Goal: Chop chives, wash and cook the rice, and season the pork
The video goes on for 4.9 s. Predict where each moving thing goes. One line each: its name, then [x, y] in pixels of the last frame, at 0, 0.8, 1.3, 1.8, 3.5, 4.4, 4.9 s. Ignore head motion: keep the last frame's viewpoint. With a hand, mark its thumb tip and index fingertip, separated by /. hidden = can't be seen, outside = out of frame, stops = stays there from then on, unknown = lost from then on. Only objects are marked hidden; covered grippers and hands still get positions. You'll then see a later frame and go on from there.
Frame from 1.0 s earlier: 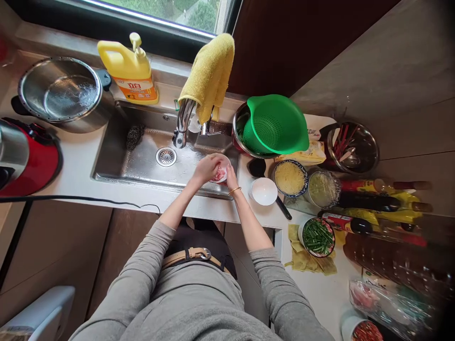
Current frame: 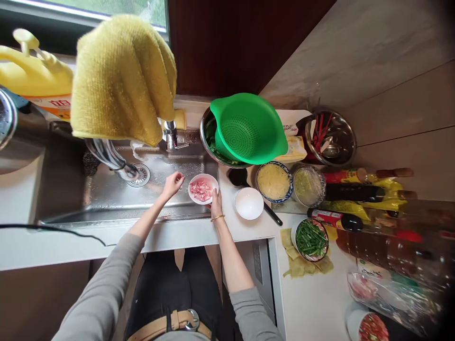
small white rinsing bowl: [203, 189] [173, 185] [178, 195] [180, 199] hidden hidden [156, 190]
raw pork pieces: [202, 189] [176, 189] [181, 200] [180, 203] hidden hidden [155, 189]
left hand: [184, 180]/[187, 181] [179, 189]/[175, 178] [180, 203]/[184, 199] [183, 194]/[186, 195] unknown
right hand: [214, 188]/[214, 185] [181, 182]/[184, 175] unknown

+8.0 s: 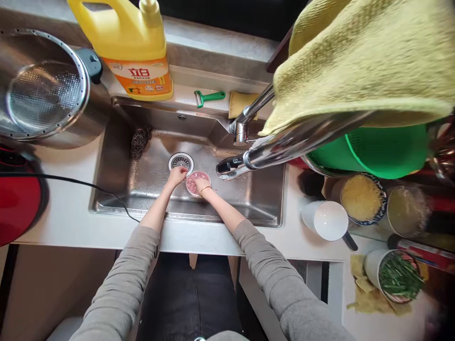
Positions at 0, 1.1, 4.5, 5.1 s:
raw pork pieces: [197, 182] [194, 183] [213, 184] [333, 213]
left hand: [184, 173]/[188, 172] [188, 175]/[193, 174] [210, 172]/[222, 173] [355, 204]/[356, 210]

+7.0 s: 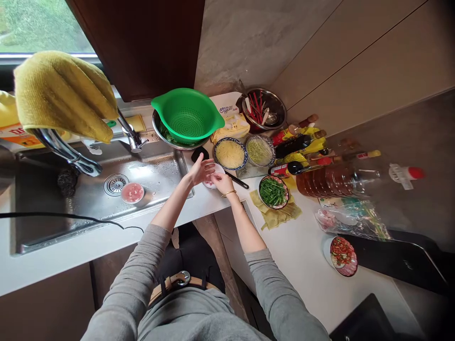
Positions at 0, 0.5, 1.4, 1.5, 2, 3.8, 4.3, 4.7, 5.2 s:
handful of raw pork pieces: [132, 192] [132, 192] [132, 192] [132, 192] [137, 194] hidden [121, 192] stops
left hand: [202, 152]/[215, 160] [202, 153]/[208, 159] [119, 193]/[120, 194] [118, 194]/[119, 195] [112, 195]/[117, 194] unknown
right hand: [212, 176]/[210, 177] [216, 179]/[211, 173] [131, 196]/[129, 191] [130, 196]/[129, 191] [126, 204]/[133, 197] unknown

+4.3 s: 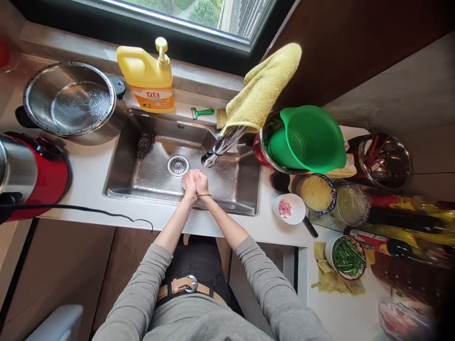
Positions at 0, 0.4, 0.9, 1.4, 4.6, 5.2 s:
handful of raw pork pieces: [195, 180] [197, 180] [195, 181] [236, 187] hidden hidden
left hand: [191, 171]/[201, 171] [195, 171]/[203, 170] [194, 173]/[200, 171] [234, 175]/[244, 175] [189, 183]/[189, 179] [181, 182]/[186, 176]

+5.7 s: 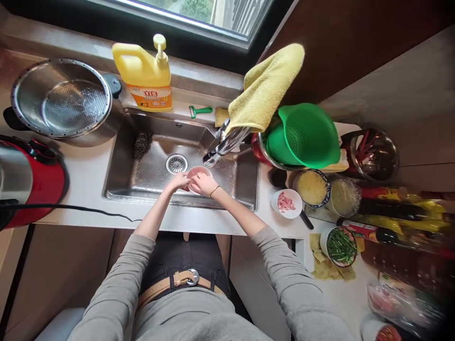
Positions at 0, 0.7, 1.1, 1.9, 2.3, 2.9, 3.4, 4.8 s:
small white rinsing bowl: [199, 179] [234, 187] [248, 191] [259, 196] stops
left hand: [191, 183]/[194, 180] [223, 191]/[223, 189] [239, 196]/[239, 195] [251, 203]/[250, 198] [252, 205]/[251, 199] [251, 204]/[251, 198] stops
right hand: [192, 184]/[194, 181] [220, 200]/[225, 197] [244, 187]/[245, 200] [295, 194]/[281, 199] [294, 203]/[289, 197] [255, 198]/[248, 196] [271, 187]/[269, 199] [289, 204]/[287, 196]

